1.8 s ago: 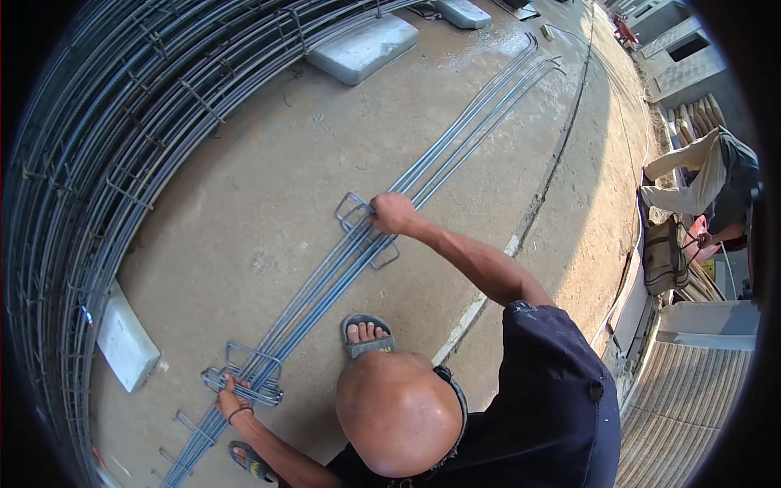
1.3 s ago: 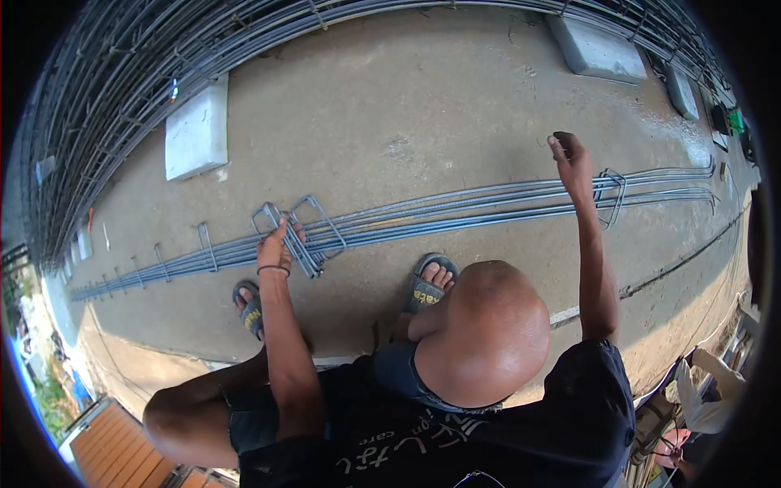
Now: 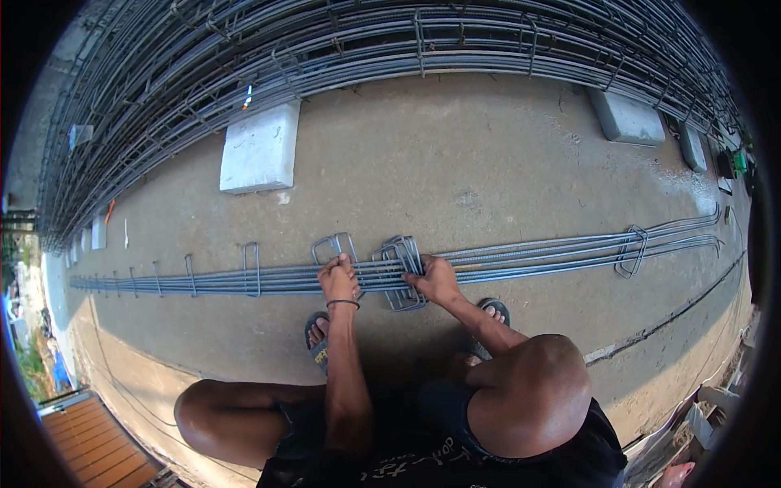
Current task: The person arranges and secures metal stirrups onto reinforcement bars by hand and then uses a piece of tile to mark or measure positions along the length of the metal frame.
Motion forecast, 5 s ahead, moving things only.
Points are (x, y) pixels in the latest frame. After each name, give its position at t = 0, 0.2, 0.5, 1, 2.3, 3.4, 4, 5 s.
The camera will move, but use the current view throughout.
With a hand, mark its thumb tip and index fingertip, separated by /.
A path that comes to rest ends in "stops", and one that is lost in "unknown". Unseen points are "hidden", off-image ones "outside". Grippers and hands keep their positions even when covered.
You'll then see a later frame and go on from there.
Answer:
rectangular steel stirrup: (410, 270) (492, 258) (582, 247) (591, 247) (601, 250) stops
rectangular steel stirrup: (404, 272) (486, 260) (577, 248) (587, 249) (596, 250) stops
rectangular steel stirrup: (397, 276) (473, 263) (571, 250) (584, 252) (592, 252) (592, 252) (592, 252) (589, 245)
rectangular steel stirrup: (390, 278) (466, 266) (562, 253) (566, 257) (549, 250) stops
rectangular steel stirrup: (342, 261) (348, 258) (342, 261) (430, 254) (436, 248) (445, 254) stops
bundle of long hooked rebars: (372, 276) (385, 272) (388, 273) (381, 274) stops
left hand: (343, 252)/(350, 261) (349, 250)/(355, 259) (342, 253)/(348, 261) (447, 246)/(446, 254) (454, 259)/(446, 250) (477, 214)/(473, 209) (584, 291)/(586, 285) (594, 264)/(585, 253)
right hand: (406, 274)/(418, 270) (489, 265)/(501, 265) (580, 251)/(590, 253) (592, 246)/(597, 241) (562, 263)/(567, 247) (577, 257)/(587, 244) (555, 391)/(560, 378) (620, 257)/(633, 255)

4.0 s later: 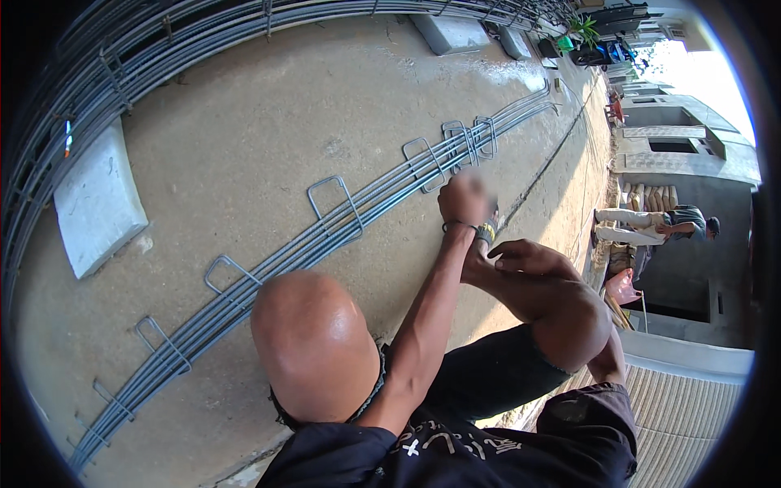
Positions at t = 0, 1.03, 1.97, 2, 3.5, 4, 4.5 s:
rectangular steel stirrup: (486, 138) (478, 138) (477, 136) (475, 135) (499, 122) stops
rectangular steel stirrup: (481, 140) (473, 141) (472, 140) (470, 139) (496, 124) stops
rectangular steel stirrup: (461, 145) (463, 140) (460, 148) (457, 148) (474, 128) (486, 121) (478, 125)
rectangular steel stirrup: (456, 148) (452, 143) (452, 153) (450, 153) (472, 132) stops
rectangular steel stirrup: (454, 151) (449, 144) (452, 154) (449, 154) (474, 133) (476, 134) (477, 127)
left hand: (477, 181)/(475, 176) (458, 158)/(445, 152) (465, 148)/(456, 148) (467, 146)/(457, 146) (455, 121)/(452, 124) (455, 122)/(454, 129) (458, 112)/(460, 116)
right hand: (500, 268)/(493, 257) (475, 144)/(485, 138) (474, 139)/(470, 136) (476, 137)/(471, 136) (499, 111)/(497, 104) (473, 132)/(469, 128) (468, 142)/(469, 141)

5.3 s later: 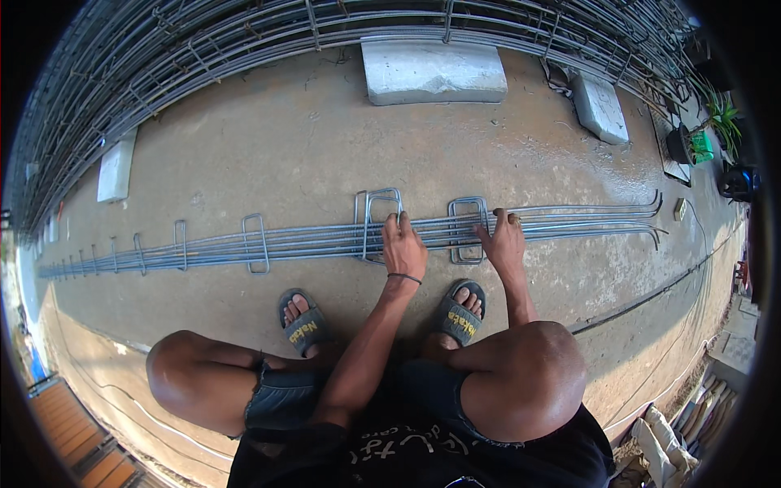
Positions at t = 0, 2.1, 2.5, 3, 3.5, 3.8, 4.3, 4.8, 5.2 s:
rectangular steel stirrup: (470, 229) (597, 221) stops
rectangular steel stirrup: (465, 231) (591, 222) stops
rectangular steel stirrup: (384, 222) (400, 218) (492, 206) (516, 217) (524, 215) stops
rectangular steel stirrup: (379, 224) (371, 222) (381, 220) (453, 221) (470, 216) stops
rectangular steel stirrup: (370, 226) (340, 221) (340, 221) (340, 221) (340, 221) (345, 221) (385, 219) (380, 222) (349, 225)
left hand: (414, 228)/(405, 211) (376, 194)/(383, 198) (393, 192)/(400, 196) (473, 196)/(478, 203) (415, 190)/(408, 185) (342, 212)/(331, 220) (403, 216)/(393, 211) (363, 210)/(355, 200) (341, 211)/(330, 200)
right hand: (481, 223)/(500, 211) (409, 226)/(416, 215) (509, 216)/(512, 202) (533, 222)/(536, 210) (534, 220)/(545, 211) (475, 210)/(481, 201) (461, 236)/(465, 230) (395, 244)/(400, 220) (369, 246)/(370, 220)

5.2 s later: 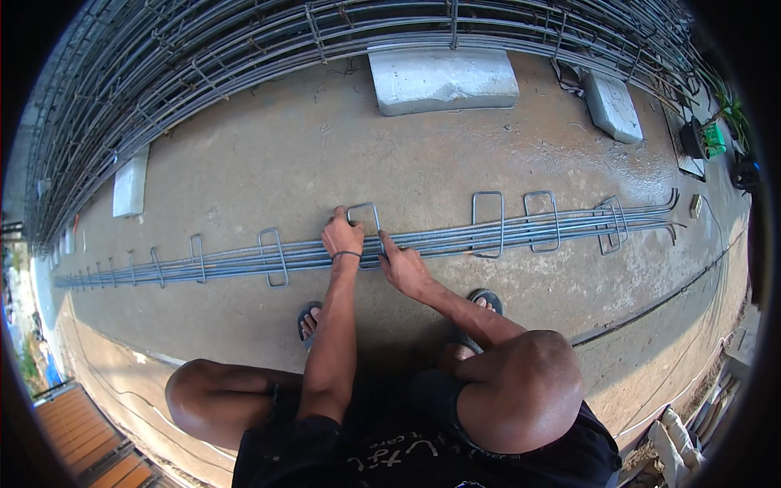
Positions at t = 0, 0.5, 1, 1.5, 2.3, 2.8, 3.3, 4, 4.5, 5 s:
rectangular steel stirrup: (542, 221) (542, 221) (542, 221) (541, 221) (567, 219) stops
left hand: (357, 222)/(345, 212) (429, 219)/(425, 197) (484, 260)/(502, 192) (483, 257)/(497, 189) (482, 257)/(494, 190) (483, 257)/(497, 190) (483, 258)/(498, 192) (443, 101)/(460, 74) (532, 217)/(555, 205) (448, 198)/(459, 185)
right hand: (386, 257)/(386, 231) (513, 229)/(526, 217) (501, 244)/(508, 221) (552, 229)/(557, 224) (583, 237)/(585, 221) (583, 238)/(586, 219) (578, 230)/(587, 223) (500, 298)/(495, 276) (553, 421)/(556, 412) (608, 234)/(617, 227)

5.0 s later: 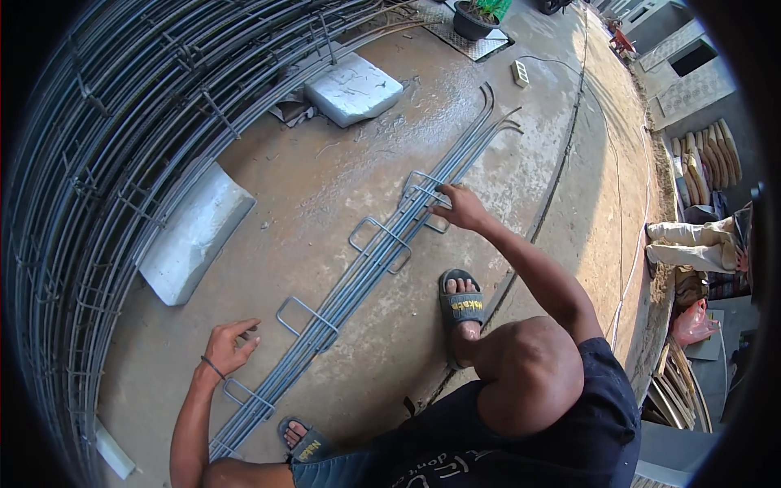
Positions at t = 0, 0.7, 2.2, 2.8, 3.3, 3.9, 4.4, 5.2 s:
rectangular steel stirrup: (426, 199) (432, 193) (469, 134) (462, 122) (474, 124) stops
rectangular steel stirrup: (422, 206) (426, 202) (431, 168) stops
bundle of long hooked rebars: (232, 433) (232, 433) (232, 433) (232, 433) (232, 433) (229, 439) (227, 440) (215, 458)
left hand: (259, 343)/(259, 324) (274, 414)/(257, 390) (283, 418)/(272, 399) (273, 407)/(262, 388) (279, 410)/(267, 390) (288, 411)/(277, 391) (289, 404)/(277, 385) (271, 380)/(263, 366)
right hand: (429, 214)/(435, 196) (435, 195)/(440, 187) (473, 127)/(477, 128) (467, 117)/(473, 113) (465, 143)/(474, 159) (468, 147)/(473, 144) (450, 140)/(461, 142) (410, 201)/(402, 191)

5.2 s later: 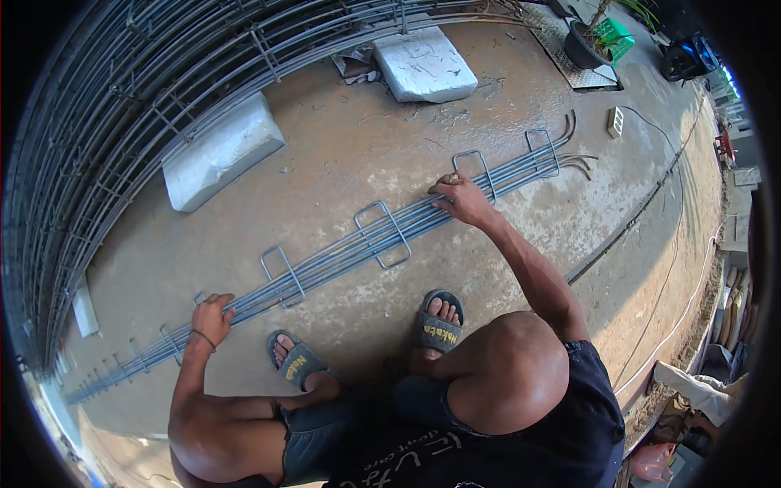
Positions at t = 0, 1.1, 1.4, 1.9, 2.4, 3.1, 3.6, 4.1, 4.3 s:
long hooked steel rebar: (220, 307) (181, 313) (183, 301) (227, 282) (222, 283) (232, 284) (250, 289) stops
left hand: (233, 310)/(232, 295) (242, 277)/(244, 272) (245, 270)/(245, 266) (240, 276)/(239, 270) (235, 276)/(234, 269) (244, 283)/(240, 274) (221, 209)/(220, 198) (297, 256)/(308, 239) (235, 271)/(241, 255)
right hand: (440, 202)/(437, 189) (417, 181)/(421, 176) (420, 181)/(424, 173) (435, 260)/(426, 255) (602, 318)/(537, 300) (510, 418)/(502, 355) (520, 380)/(545, 335) (562, 236)/(547, 236) (567, 180)/(562, 189)

